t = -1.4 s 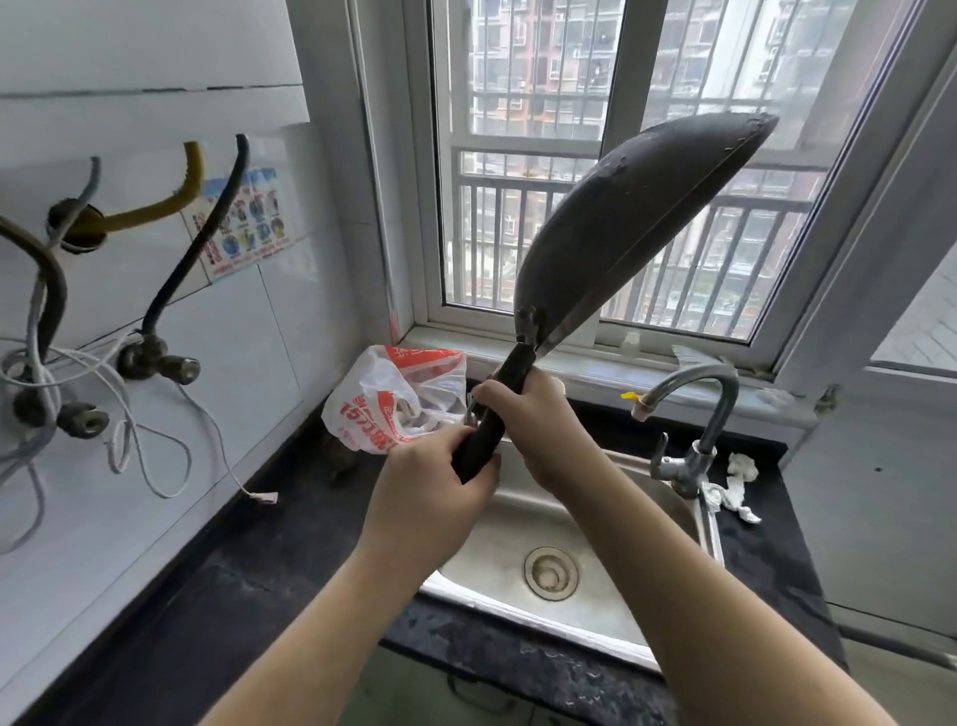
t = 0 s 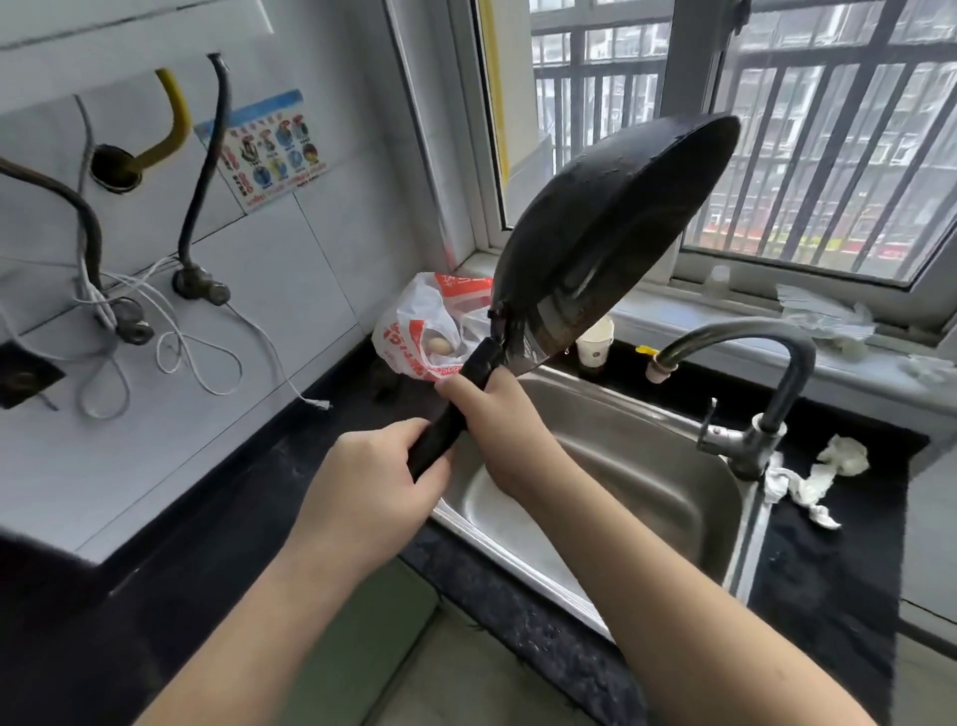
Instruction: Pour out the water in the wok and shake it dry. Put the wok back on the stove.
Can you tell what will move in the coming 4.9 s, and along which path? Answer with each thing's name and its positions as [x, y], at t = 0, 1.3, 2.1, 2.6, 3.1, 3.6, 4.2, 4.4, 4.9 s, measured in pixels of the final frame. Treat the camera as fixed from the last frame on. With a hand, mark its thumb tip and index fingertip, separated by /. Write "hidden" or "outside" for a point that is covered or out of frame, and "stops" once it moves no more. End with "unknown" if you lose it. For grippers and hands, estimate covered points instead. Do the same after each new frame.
black wok with handle: [610, 237] [551, 258] [326, 386] outside outside hidden hidden hidden hidden
left hand: [447, 449]/[427, 470] [441, 480]/[413, 516] [323, 704]/[325, 719] outside outside outside unknown
right hand: [438, 384]/[448, 393] [421, 425]/[431, 417] [282, 582]/[303, 596] outside outside outside unknown

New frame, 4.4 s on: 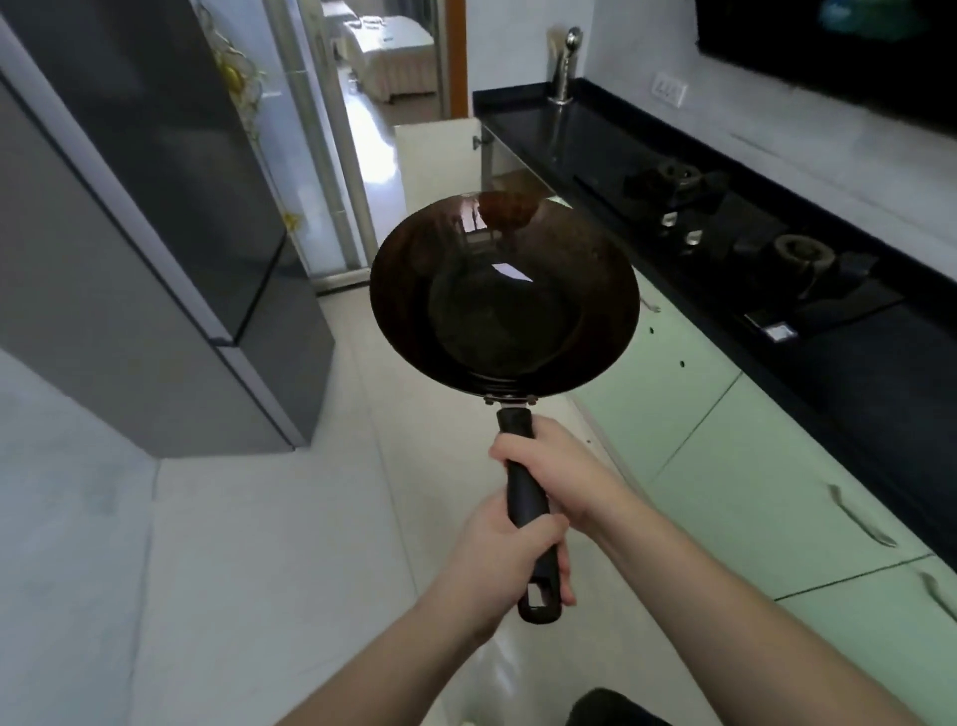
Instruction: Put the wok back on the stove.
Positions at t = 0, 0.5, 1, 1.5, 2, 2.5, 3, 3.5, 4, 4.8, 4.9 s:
black wok with handle: [504, 295] [471, 180] [373, 155] [332, 125] [386, 98] [396, 91] [424, 72] [501, 67] [549, 73] [596, 83] [601, 85]
left hand: [562, 526]/[555, 526] [523, 340]/[519, 336] [431, 264]/[428, 264] [358, 207]/[357, 207] [391, 160]/[391, 158] [397, 140]/[397, 138] [408, 114]/[409, 115] [466, 99]/[468, 104] [508, 100]/[505, 100] [541, 103]/[543, 111] [544, 106]/[546, 114]
right hand: [487, 451]/[504, 452] [473, 308]/[478, 310] [387, 253]/[394, 255] [334, 206]/[342, 206] [376, 163]/[382, 162] [385, 141]/[392, 146] [403, 114]/[408, 123] [470, 102]/[473, 110] [513, 104]/[515, 107] [555, 109]/[554, 107] [558, 111]/[557, 109]

